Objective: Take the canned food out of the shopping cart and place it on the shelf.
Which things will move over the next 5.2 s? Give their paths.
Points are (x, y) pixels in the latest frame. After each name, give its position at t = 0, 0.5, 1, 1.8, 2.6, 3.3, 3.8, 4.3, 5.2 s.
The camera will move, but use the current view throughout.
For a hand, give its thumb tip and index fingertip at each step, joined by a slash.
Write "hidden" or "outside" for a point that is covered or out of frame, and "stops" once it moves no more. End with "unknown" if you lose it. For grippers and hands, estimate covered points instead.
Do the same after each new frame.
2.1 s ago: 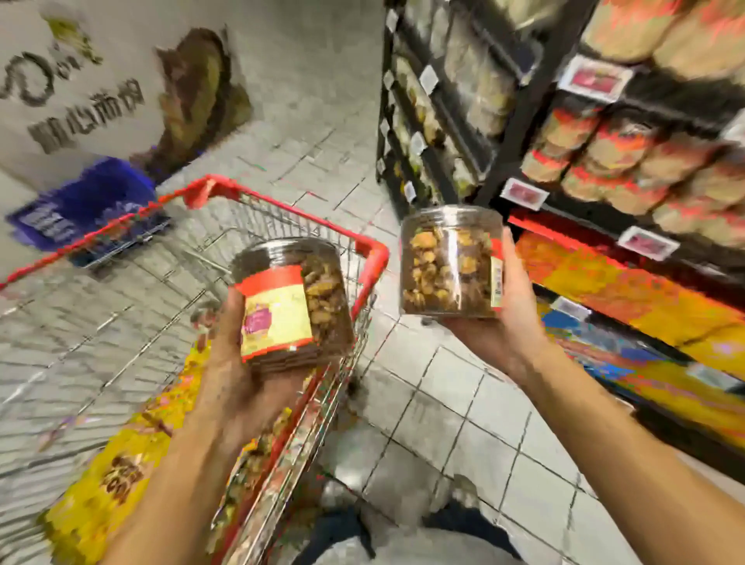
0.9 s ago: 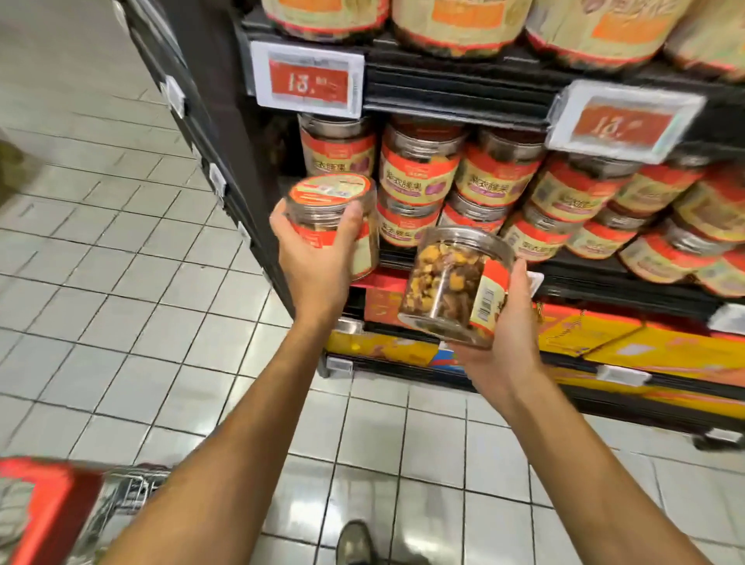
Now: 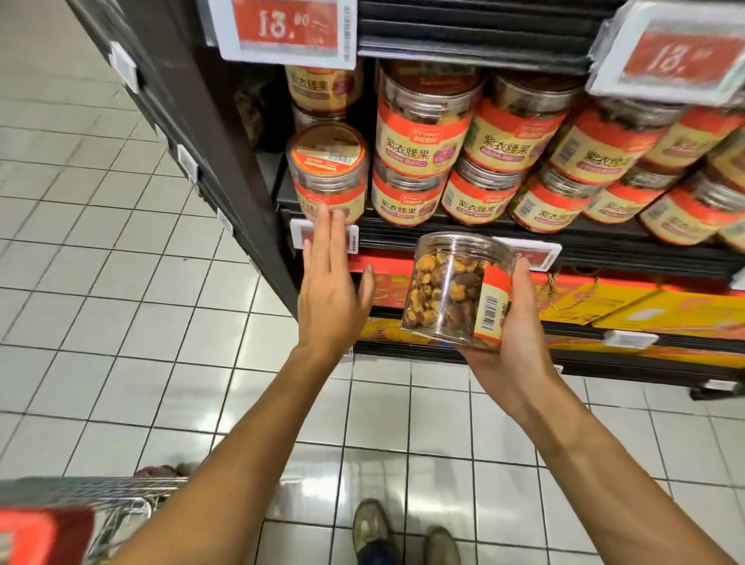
small cashew jar with red and yellow label: (459, 290) (400, 256) (315, 196) (326, 123) (331, 127) stops
left hand: (367, 265)/(335, 213) (340, 225)/(373, 231) (298, 167)/(280, 170) (273, 146)/(283, 115) outside unknown
right hand: (512, 258)/(456, 259) (462, 214)/(405, 222) (412, 208)/(366, 197) (375, 140)/(348, 163) outside unknown

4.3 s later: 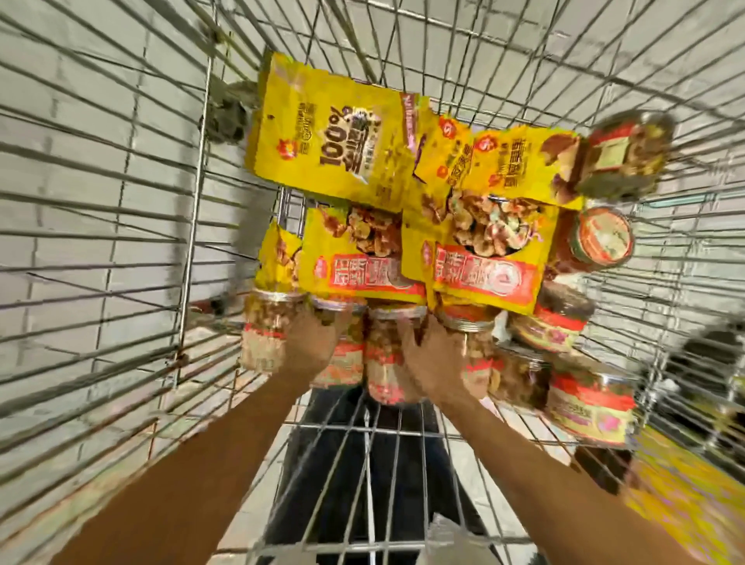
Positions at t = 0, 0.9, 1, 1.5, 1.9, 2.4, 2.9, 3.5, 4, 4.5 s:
large peanut jar with silver lid: (396, 353) (456, 316) (465, 309) hidden hidden hidden hidden hidden hidden hidden
left hand: (341, 303)/(320, 301) (377, 310)/(352, 300) (373, 305)/(364, 303) unknown
right hand: (398, 315)/(405, 317) (484, 264)/(439, 288) (493, 255)/(450, 273) unknown

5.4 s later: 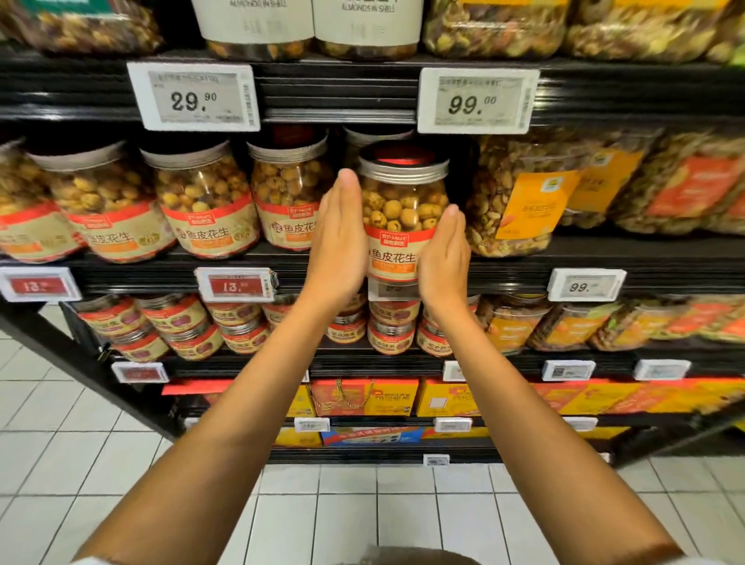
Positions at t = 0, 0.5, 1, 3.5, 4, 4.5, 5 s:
large peanut jar with silver lid: (402, 215) (392, 199) (380, 182) stops
left hand: (342, 172)/(353, 168) (355, 241)/(361, 219) (281, 294)/(288, 278) unknown
right hand: (449, 214)/(428, 214) (445, 219)/(425, 220) (403, 249)/(379, 256) outside outside outside unknown

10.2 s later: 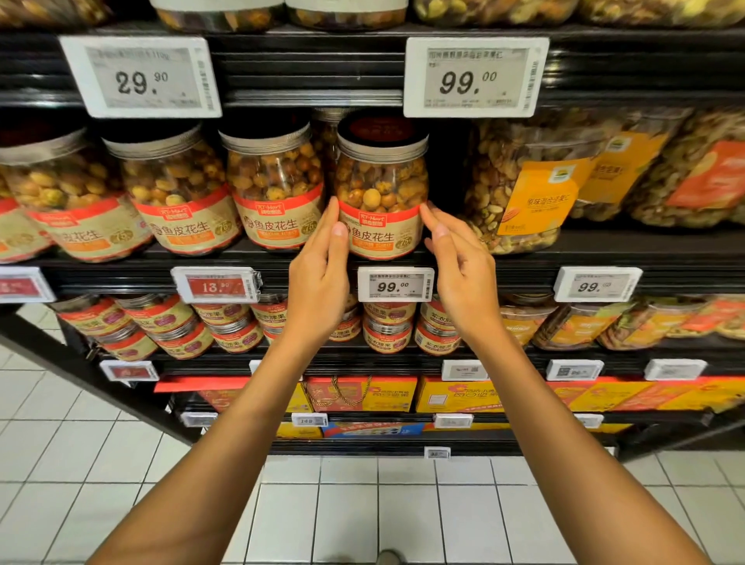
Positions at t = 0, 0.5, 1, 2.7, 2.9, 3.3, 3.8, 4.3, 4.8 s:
left hand: (340, 226)/(334, 201) (333, 218)/(333, 198) (233, 316)/(248, 306) outside outside outside unknown
right hand: (436, 228)/(422, 207) (432, 209)/(411, 224) (343, 283)/(318, 291) outside outside outside unknown

